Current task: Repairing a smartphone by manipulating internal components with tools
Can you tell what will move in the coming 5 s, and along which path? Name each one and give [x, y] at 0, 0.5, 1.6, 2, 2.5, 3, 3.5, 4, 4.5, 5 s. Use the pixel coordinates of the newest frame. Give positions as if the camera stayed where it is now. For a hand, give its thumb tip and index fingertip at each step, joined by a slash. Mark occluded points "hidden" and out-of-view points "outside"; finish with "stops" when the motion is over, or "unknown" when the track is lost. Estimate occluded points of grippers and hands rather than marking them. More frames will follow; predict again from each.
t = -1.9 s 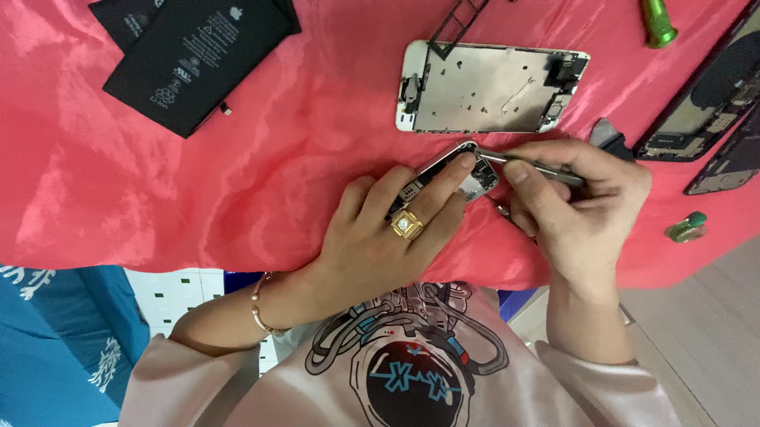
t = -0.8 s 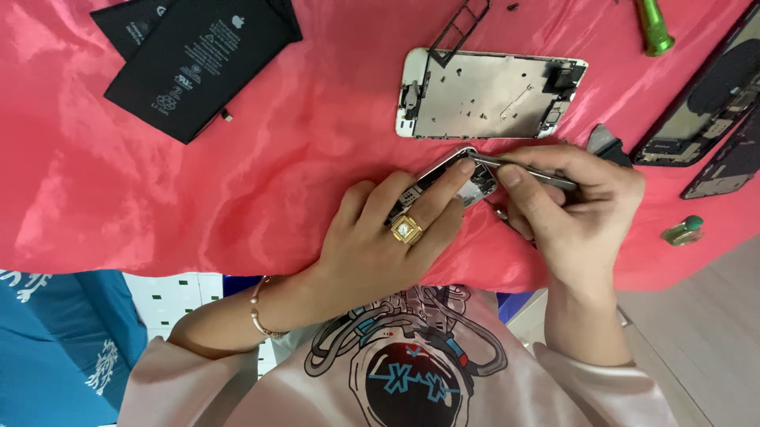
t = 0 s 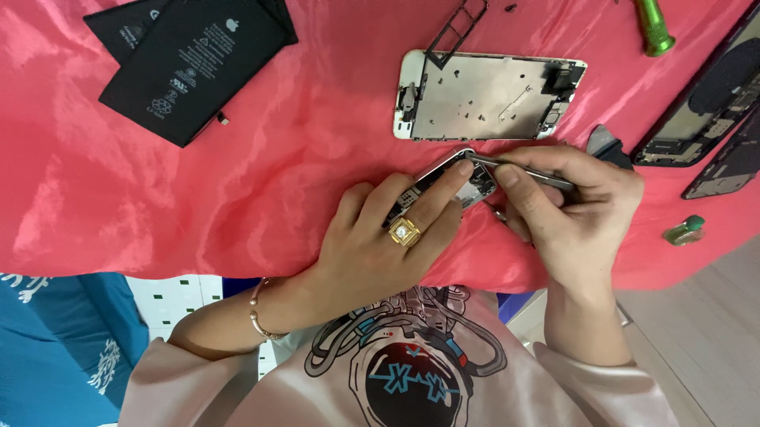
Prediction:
opened silver phone body: [443, 191] [443, 190] [455, 206] [452, 208] [442, 199] [441, 202] [444, 205] [434, 210] stops
metal tweezers: [522, 171] [528, 172] [542, 168] stops
black-handled precision screwdriver: [506, 221] [506, 221] [538, 255] [575, 259] [535, 227] [533, 228] [511, 223] [484, 215] [482, 207] [479, 211]
left hand: [451, 209]/[450, 203] [451, 207]/[450, 205] [467, 223]/[463, 216] [462, 222]/[459, 219] [452, 216]/[453, 212] [450, 219]/[450, 215] [444, 218]/[449, 217] [428, 220]/[443, 221] [420, 224]/[439, 218] [420, 222]/[435, 223]
right hand: [503, 163]/[505, 164] [507, 166]/[512, 164] [522, 238]/[556, 226] [559, 238]/[565, 228] [525, 206]/[526, 191] [524, 208]/[525, 193] [518, 215]/[527, 200] [502, 211]/[541, 219] [492, 200]/[548, 226] [499, 215]/[516, 192]

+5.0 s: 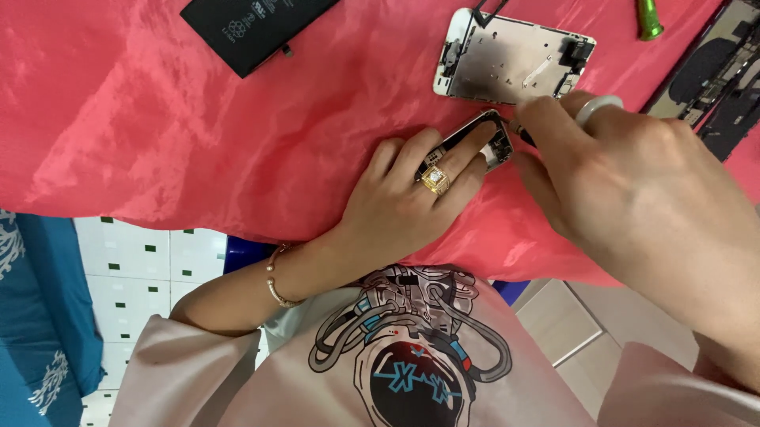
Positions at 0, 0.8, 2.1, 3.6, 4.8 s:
opened silver phone body: [470, 147] [468, 148] [465, 151] [586, 343] outside
black-handled precision screwdriver: [525, 134] [526, 134] [527, 132] [653, 267] [755, 395]
left hand: [463, 157]/[474, 161] [462, 159]/[472, 162] [456, 160]/[472, 164] outside/[662, 399] outside
right hand: [531, 153]/[548, 131] [543, 136]/[552, 127] [510, 131]/[574, 153] [638, 269]/[616, 292] outside/[667, 402]

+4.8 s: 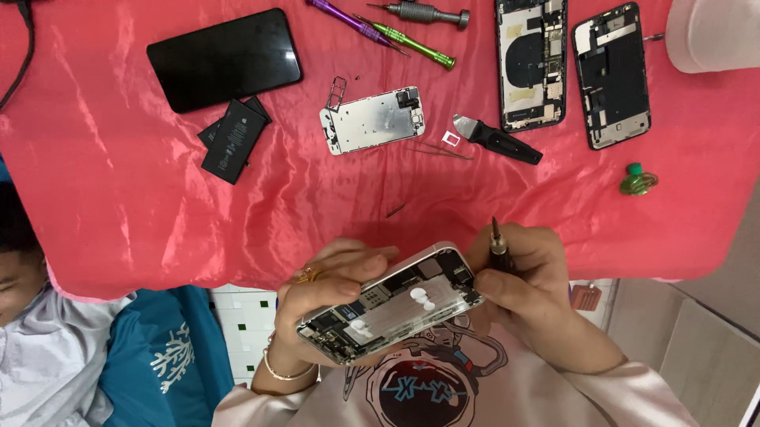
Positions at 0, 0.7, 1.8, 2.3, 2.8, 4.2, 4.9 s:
opened silver phone body: [389, 304] [386, 289] [382, 284] [378, 260] [362, 242] [329, 177] [324, 178]
metal tweezers: [443, 151] [443, 151] [443, 151] [443, 151] [443, 151] [427, 148] [393, 145]
black-handled precision screwdriver: [500, 251] [486, 246] [478, 243] [455, 227] [415, 236] [422, 196] [422, 196]
left hand: [389, 352]/[353, 292] [392, 338]/[353, 271] [390, 329]/[351, 273] [364, 351]/[348, 253] [369, 230]/[366, 210] [334, 171]/[328, 171] [331, 172]/[323, 171]
right hand: [475, 272]/[472, 285] [462, 277]/[454, 265] [446, 262]/[456, 266] [436, 235]/[434, 232] [391, 230]/[385, 223] [437, 141]/[432, 129] [401, 141]/[394, 130]

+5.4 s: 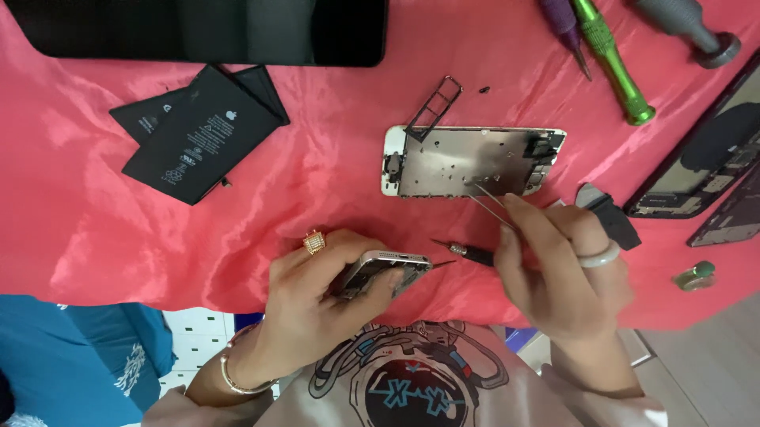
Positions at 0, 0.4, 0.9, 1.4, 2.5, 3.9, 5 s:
opened silver phone body: [382, 275] [385, 276] [385, 277] [395, 289] [416, 361] outside [414, 355]
metal tweezers: [494, 206] [512, 209] [492, 204] [504, 260] [491, 321] [520, 236] [520, 236]
black-handled precision screwdriver: [473, 253] [473, 253] [473, 253] [473, 253] [473, 253] [479, 251] [465, 347]
left hand: [393, 264]/[379, 262] [398, 270]/[381, 261] [398, 270]/[384, 263] [405, 279]/[390, 266] [431, 353]/[420, 338] outside/[424, 413] [428, 345]/[420, 342]
right hand: [514, 219]/[511, 200] [531, 214]/[528, 196] [506, 209]/[505, 200] [512, 259]/[505, 257] [489, 342]/[487, 345] [486, 281]/[494, 273] [472, 385]/[476, 373]

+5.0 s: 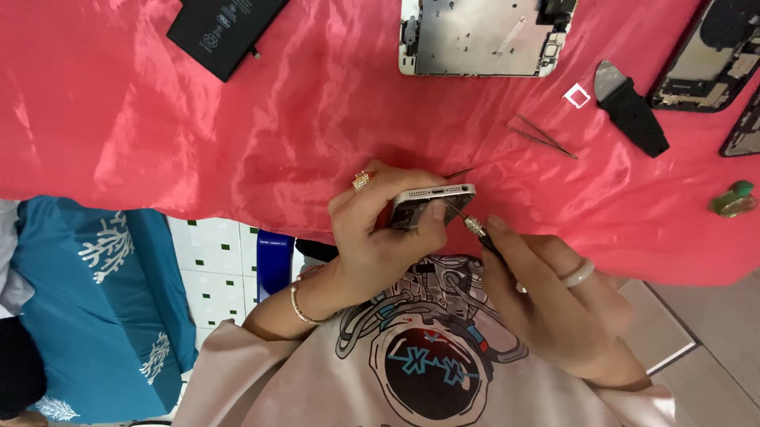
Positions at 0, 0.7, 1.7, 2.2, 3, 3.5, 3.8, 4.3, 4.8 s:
opened silver phone body: [430, 205] [528, 273] outside [612, 413] [558, 304] [460, 228] [451, 200] [440, 159] [437, 167]
black-handled precision screwdriver: [484, 237] [539, 284] [590, 386] [586, 367] [569, 319] [489, 253] [491, 233] [485, 193] [515, 195]
left hand: [444, 197]/[435, 187] [563, 272]/[561, 245] [606, 393]/outside [587, 366]/outside [544, 276]/[591, 295] [454, 212]/[474, 214] [454, 185]/[459, 181] [452, 149]/[442, 135] [442, 145]/[435, 127]
right hand: [491, 240]/[495, 222] [555, 319]/[611, 294] outside outside [562, 336]/[631, 322] [488, 276]/[517, 248] [491, 245]/[509, 225] [483, 210]/[501, 179] [512, 198]/[523, 169]

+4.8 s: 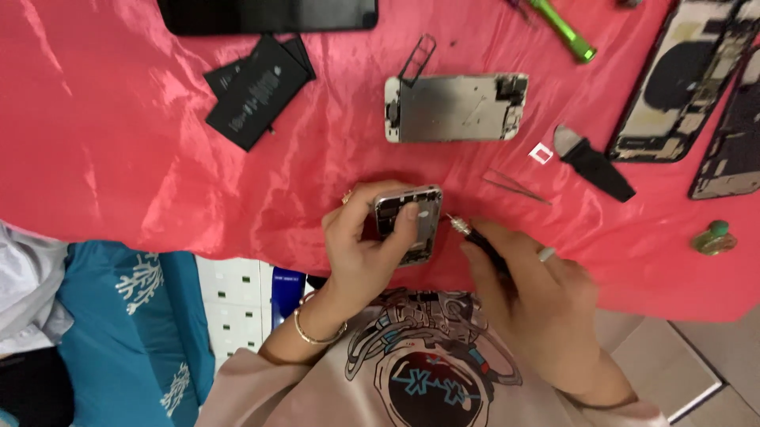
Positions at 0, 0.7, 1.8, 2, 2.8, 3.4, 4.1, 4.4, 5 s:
opened silver phone body: [408, 223] [392, 234] [428, 245] [439, 245] [448, 241] [445, 235] stops
metal tweezers: [517, 187] hidden [513, 215] [529, 228] [521, 234] [495, 233] [494, 234] [492, 233] [499, 236]
black-handled precision screwdriver: [481, 243] [521, 174] [527, 184] stops
left hand: [412, 206]/[406, 192] [397, 209]/[387, 195] [440, 209]/[439, 197] [451, 209]/[451, 198] [457, 207]/[460, 192] [452, 208]/[450, 196] [454, 215]/[453, 199] stops
right hand: [471, 248]/[478, 225] [489, 206]/[506, 180] [547, 248]/[550, 220] [544, 250]/[552, 224] [526, 249]/[539, 235] [490, 237]/[492, 230] [481, 230]/[479, 231] [481, 231]/[481, 232] [487, 233]/[487, 229]

